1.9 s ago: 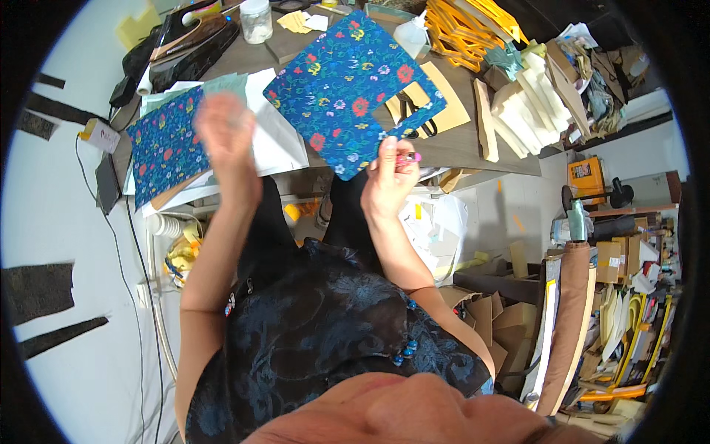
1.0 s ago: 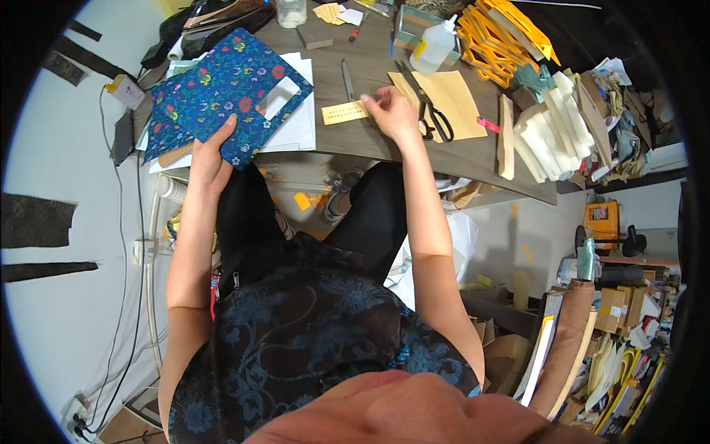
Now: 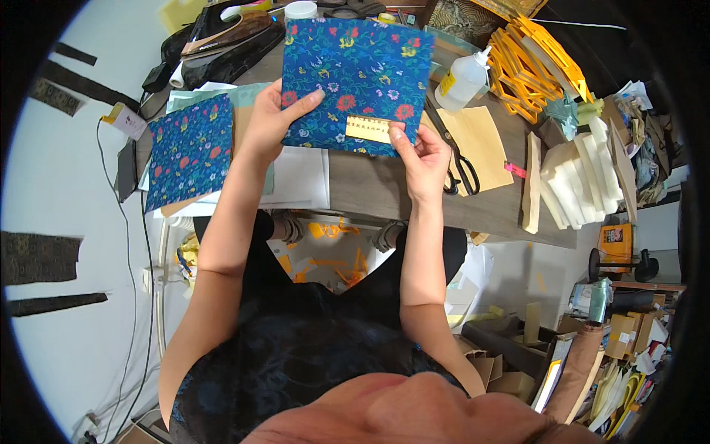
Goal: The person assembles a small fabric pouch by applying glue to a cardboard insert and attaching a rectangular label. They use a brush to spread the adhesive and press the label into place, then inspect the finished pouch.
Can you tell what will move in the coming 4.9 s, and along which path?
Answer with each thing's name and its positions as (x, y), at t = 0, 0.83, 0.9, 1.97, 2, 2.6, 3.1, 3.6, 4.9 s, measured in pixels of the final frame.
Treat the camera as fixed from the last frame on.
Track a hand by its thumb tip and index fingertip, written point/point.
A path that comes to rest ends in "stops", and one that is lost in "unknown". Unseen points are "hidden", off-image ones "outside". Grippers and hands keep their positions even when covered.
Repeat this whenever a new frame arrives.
blue floral fabric-covered board with window: (355, 84) (333, 74) (331, 75) (313, 80) stops
yellow label with printed text: (373, 129) (322, 104) (319, 104) stops
left hand: (314, 91)/(317, 79) (292, 114)/(308, 102) (290, 114)/(307, 103) (286, 119)/(300, 112) stops
right hand: (398, 132)/(397, 121) (364, 131)/(368, 122) (364, 131)/(372, 117) (366, 125)/(385, 101) (366, 125)/(385, 102) (366, 125)/(382, 104) (365, 125)/(380, 105) (366, 125)/(381, 105) (378, 120)/(380, 106)

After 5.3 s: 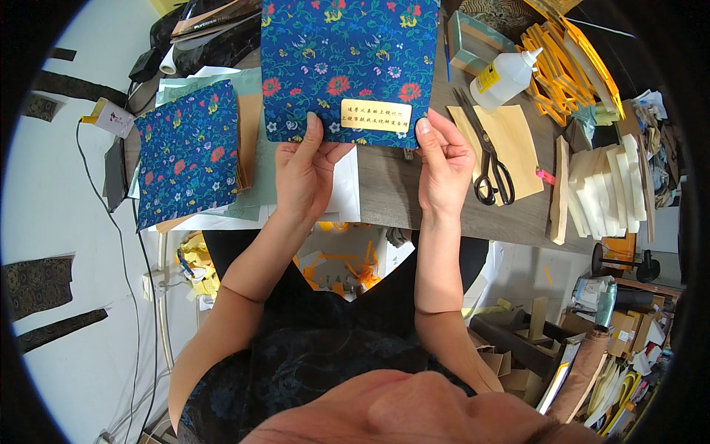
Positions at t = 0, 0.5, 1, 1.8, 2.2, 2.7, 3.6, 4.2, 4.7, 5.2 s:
blue floral fabric-covered board with window: (348, 70) (369, 68) (350, 51) (328, 142) stops
yellow label with printed text: (376, 115) (395, 111) (413, 120) (408, 124) (413, 143) (424, 207) (322, 181) (317, 183) stops
plastic glue bottle: (503, 80) (503, 80) (503, 80) (496, 74) (535, 56) (613, 126) (365, 41) (331, 63) stops
left hand: (311, 117)/(329, 110) (323, 133)/(343, 97) (289, 105)/(298, 79) (393, 112)/(394, 120) (405, 126)/(400, 137) (412, 188)/(407, 199) (313, 185)/(315, 168) (307, 187)/(310, 168) stops
right hand: (422, 124)/(422, 107) (438, 120)/(441, 106) (437, 118)/(436, 107) (517, 106)/(484, 72) (570, 78)/(543, 38) (649, 172)/(613, 67) (352, 44)/(370, 24) (322, 60)/(340, 42) stops

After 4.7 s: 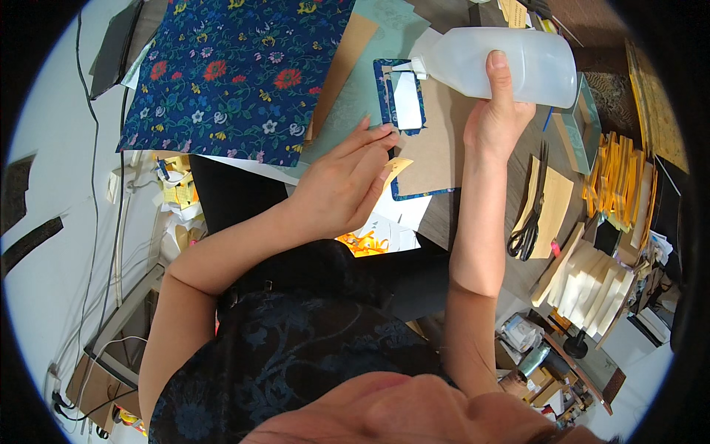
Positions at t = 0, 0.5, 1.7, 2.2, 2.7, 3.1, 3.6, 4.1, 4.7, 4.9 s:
plastic glue bottle: (497, 65) (496, 66) (494, 66) (496, 73) (497, 80) (498, 84) (510, 89) (520, 90) stops
left hand: (381, 168)/(396, 145) (382, 169)/(396, 144) (379, 168)/(392, 149) (381, 167)/(386, 155) (380, 167)/(390, 149) (381, 168)/(381, 162) stops
right hand: (493, 56)/(509, 46) (494, 56)/(510, 46) (489, 62)/(510, 47) (485, 70)/(504, 52) (481, 81)/(499, 58) (479, 89)/(493, 64) (494, 93)/(507, 70) (506, 92)/(521, 70) (509, 84)/(531, 69) (509, 80)/(530, 67)

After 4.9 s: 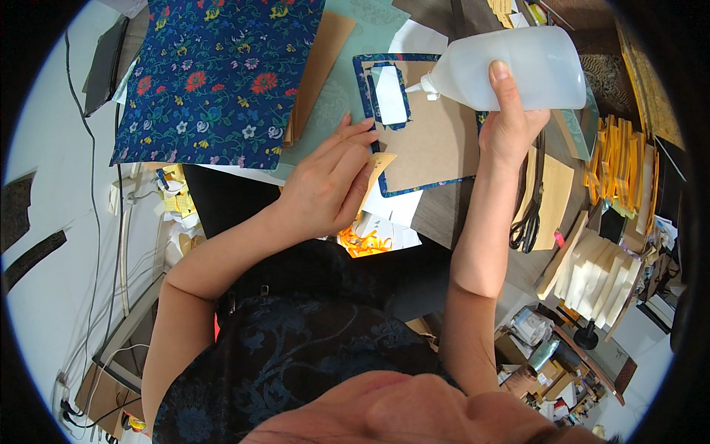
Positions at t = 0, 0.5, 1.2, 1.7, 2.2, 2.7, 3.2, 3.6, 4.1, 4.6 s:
plastic glue bottle: (506, 70) (501, 61) (478, 45) (495, 51) (475, 46) (478, 51) (477, 63) (480, 72) (506, 77) (507, 69)
left hand: (368, 168)/(366, 163) (367, 166)/(368, 160) (366, 165)/(374, 151) (369, 166)/(369, 155) (367, 164)/(373, 150) (367, 165)/(375, 147) (367, 165)/(371, 152) (365, 164)/(370, 153) (364, 166)/(366, 162) (367, 166)/(367, 160)
right hand: (493, 65)/(515, 50) (488, 52)/(514, 40) (462, 40)/(491, 25) (475, 43)/(502, 31) (455, 43)/(488, 26) (455, 52)/(486, 32) (452, 71)/(474, 44) (453, 82)/(471, 52) (483, 82)/(500, 60) (488, 65)/(510, 54)

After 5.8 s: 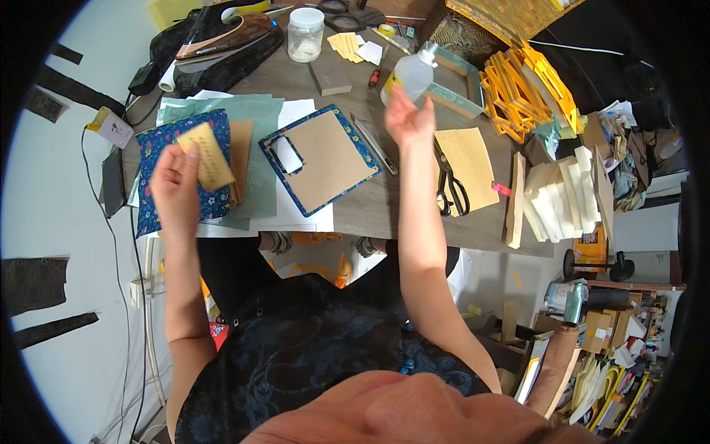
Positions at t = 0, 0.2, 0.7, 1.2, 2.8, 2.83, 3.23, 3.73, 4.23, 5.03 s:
yellow label with printed text: (206, 157) (179, 156) (181, 166) stops
blue-handled brush: hidden (432, 95) (448, 84) (378, 196) (336, 145) (333, 146) (321, 158) (326, 158) (323, 162) (329, 170)
left hand: (197, 150)/(201, 152) (173, 143)/(169, 141) (169, 147)/(166, 141) (322, 182)/(325, 188) (283, 204)/(277, 182) stops
right hand: (430, 95)/(407, 84) (429, 100)/(430, 103) (452, 105)/(459, 106) (437, 201)/(435, 202) (341, 141)/(335, 143) (335, 141)/(328, 146) (322, 156)/(319, 161) (324, 158)/(321, 162) (322, 162)/(320, 167) (328, 168)/(324, 172)

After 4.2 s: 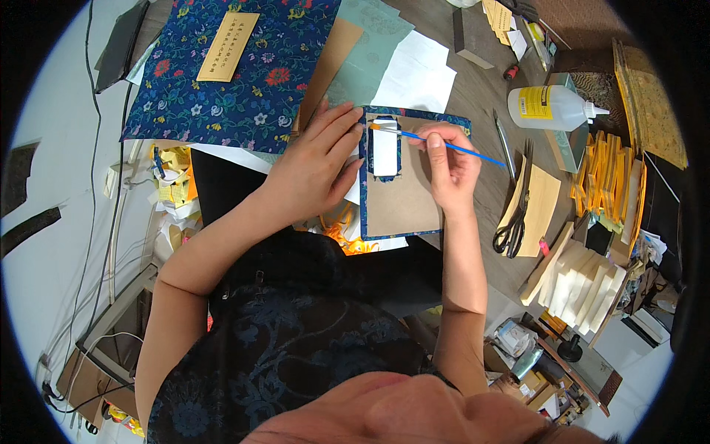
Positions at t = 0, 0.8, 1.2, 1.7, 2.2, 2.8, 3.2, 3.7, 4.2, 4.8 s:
blue floral fabric-covered board with window: (408, 172) (408, 172) (408, 172) (406, 177) (447, 254) (443, 281) (445, 283) (446, 286) (447, 294) (444, 294)
blue-handled brush: (438, 142) (442, 158) (439, 163) (478, 145) (531, 305) (530, 314) (533, 320) (522, 330) (524, 337) (514, 339)
left hand: (354, 162)/(361, 131) (355, 161)/(359, 131) (354, 160)/(364, 130) (366, 224)/(359, 227) (408, 221)/(405, 215) (429, 266)/(430, 244) (428, 269)/(425, 247) (436, 273)/(431, 248) (436, 275)/(436, 254) (434, 275)/(434, 254)
right hand: (430, 137)/(422, 139) (435, 149)/(426, 149) (427, 155)/(425, 161) (493, 147)/(482, 143) (535, 320)/(536, 302) (536, 317)/(530, 310) (539, 323)/(535, 314) (524, 328)/(521, 322) (527, 338)/(525, 329) (518, 341)/(517, 329)

